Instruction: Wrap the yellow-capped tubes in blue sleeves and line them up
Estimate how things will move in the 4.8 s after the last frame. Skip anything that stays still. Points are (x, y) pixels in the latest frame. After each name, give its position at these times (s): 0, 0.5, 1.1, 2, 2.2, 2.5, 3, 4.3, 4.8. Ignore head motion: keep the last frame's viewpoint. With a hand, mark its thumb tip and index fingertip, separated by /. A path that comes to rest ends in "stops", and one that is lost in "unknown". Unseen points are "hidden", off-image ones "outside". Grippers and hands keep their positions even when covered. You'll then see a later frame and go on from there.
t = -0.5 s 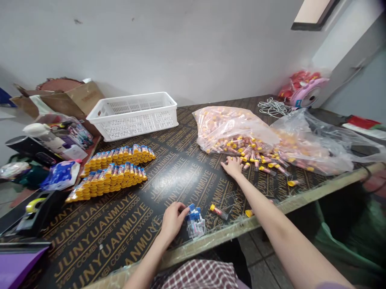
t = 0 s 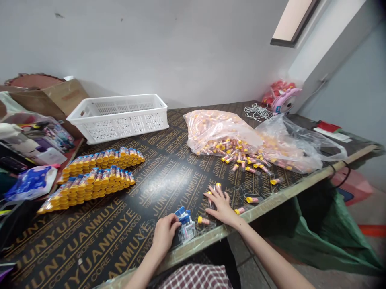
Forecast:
yellow-capped tube: (206, 222) (202, 217) (192, 205) (183, 223) (185, 226) (185, 226) (183, 224) hidden hidden
blue printed sleeve: hidden (179, 214) (174, 206) (183, 216) (184, 220) (184, 220) (183, 218) hidden hidden
left hand: (178, 222)/(178, 227) (181, 220)/(175, 224) (168, 201)/(168, 206) (182, 214)/(184, 216) (185, 218)/(186, 221) (185, 218)/(187, 221) (184, 216)/(185, 221) (202, 152)/(190, 143) (194, 148)/(192, 146)
right hand: (207, 209)/(204, 196) (204, 221)/(196, 212) (198, 215)/(194, 206) (191, 229)/(184, 204) (192, 236)/(181, 208) (191, 238)/(183, 208) (189, 236)/(182, 205) (255, 157)/(255, 153) (249, 145)/(252, 143)

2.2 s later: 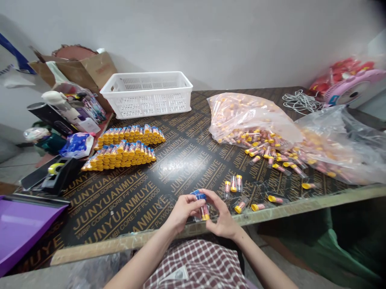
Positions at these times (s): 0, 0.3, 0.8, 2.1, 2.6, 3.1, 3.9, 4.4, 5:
large pink plastic bag of tubes: (252, 120) (252, 120) (252, 120) (260, 117) (252, 119) (255, 122) (256, 128) (253, 135) (257, 133)
left hand: (205, 201)/(205, 204) (205, 201)/(206, 204) (205, 199)/(204, 204) (226, 139)/(213, 128) (217, 134)/(214, 132) (219, 141)/(219, 144) (220, 153)/(215, 154) (220, 152)/(217, 153) (221, 159)/(217, 150)
right hand: (210, 219)/(202, 191) (209, 219)/(204, 191) (206, 217)/(204, 188) (290, 154)/(290, 149) (284, 139)/(287, 138) (283, 150)/(286, 147) (284, 157)/(279, 158) (292, 155)/(295, 153) (287, 170)/(287, 171)

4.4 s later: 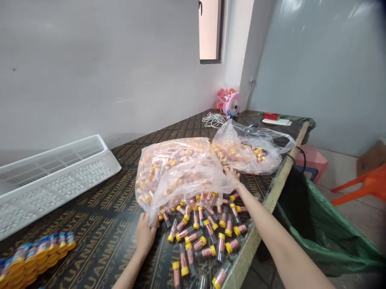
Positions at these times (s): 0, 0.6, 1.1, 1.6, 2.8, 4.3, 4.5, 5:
left hand: (156, 216)/(155, 216) (158, 229)/(151, 216) outside outside outside outside outside outside
right hand: (223, 173)/(225, 169) (225, 194)/(227, 192) (244, 199)/(242, 192) (225, 214)/(229, 206) outside outside outside outside

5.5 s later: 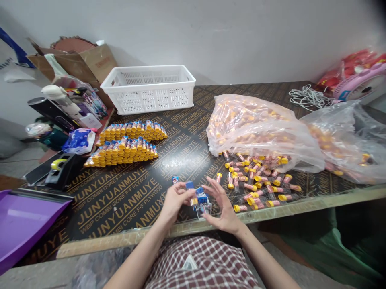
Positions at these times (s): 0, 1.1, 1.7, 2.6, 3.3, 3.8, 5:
yellow-capped tube: (192, 194) (169, 185) stops
blue printed sleeve: (191, 189) (169, 183) stops
yellow-capped tube: (218, 179) (216, 184) (224, 193) (214, 191) (207, 205) (208, 206) (161, 188)
blue printed sleeve: hidden (197, 194) (200, 193) (196, 185) (205, 198) (206, 199) (161, 185)
left hand: (194, 189)/(188, 187) (199, 200)/(196, 199) (196, 198)/(196, 201) (192, 180)/(191, 185) (211, 199)/(210, 200) (212, 201)/(213, 200) (198, 200)/(195, 199)
right hand: (207, 212)/(213, 181) (216, 187)/(211, 179) (220, 192)/(220, 192) (220, 203)/(217, 192) (213, 215)/(209, 188) (213, 218)/(210, 189) (226, 183)/(226, 175)

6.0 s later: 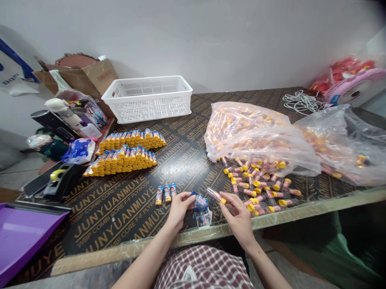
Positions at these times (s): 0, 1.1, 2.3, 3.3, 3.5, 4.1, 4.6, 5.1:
yellow-capped tube: (217, 196) (205, 214) (158, 189) (153, 196) stops
blue printed sleeve: (198, 197) (203, 206) (158, 186) (153, 194) stops
yellow-capped tube: hidden hidden hidden (229, 193) (233, 195) (221, 207) (216, 212) (202, 207)
blue printed sleeve: hidden hidden hidden (199, 200) (199, 200) (198, 197) (199, 199) (193, 195)
left hand: (198, 196)/(196, 196) (207, 207)/(207, 203) (168, 189)/(160, 188) (196, 207)/(197, 209) (196, 208)/(195, 209) (198, 196)/(195, 196) (193, 191)/(192, 197) (198, 195)/(193, 191)
right hand: (222, 204)/(219, 195) (214, 222)/(210, 196) (220, 207)/(223, 185) (232, 196)/(229, 187) (233, 197)/(226, 193) (216, 206)/(216, 188) (212, 209)/(214, 191) (207, 218)/(208, 195)

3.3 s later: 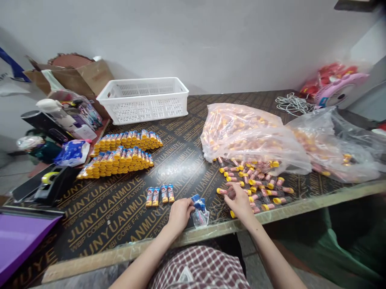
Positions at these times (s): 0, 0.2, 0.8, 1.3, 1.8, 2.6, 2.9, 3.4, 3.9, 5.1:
yellow-capped tube: (225, 192) (229, 194) (217, 206) (212, 210) (199, 207) (202, 212) (202, 213) (189, 205) (143, 198) (141, 198)
blue printed sleeve: (196, 200) (196, 200) (195, 197) (196, 199) (190, 195) (199, 206) (199, 207) (188, 200) (143, 196) (142, 196)
left hand: (192, 207)/(194, 209) (193, 208)/(192, 209) (195, 195)/(192, 196) (189, 191)/(189, 197) (195, 195)/(189, 191) (206, 209)/(207, 214) (206, 209)/(207, 214) (189, 200)/(189, 205) (144, 190)/(139, 201) (197, 201)/(190, 198)
right hand: (228, 195)/(225, 186) (229, 196)/(223, 193) (213, 205)/(213, 188) (208, 208)/(210, 191) (204, 217)/(205, 194) (209, 225)/(206, 194) (208, 225)/(206, 194) (199, 222)/(203, 188) (227, 179)/(225, 170) (217, 197)/(217, 190)

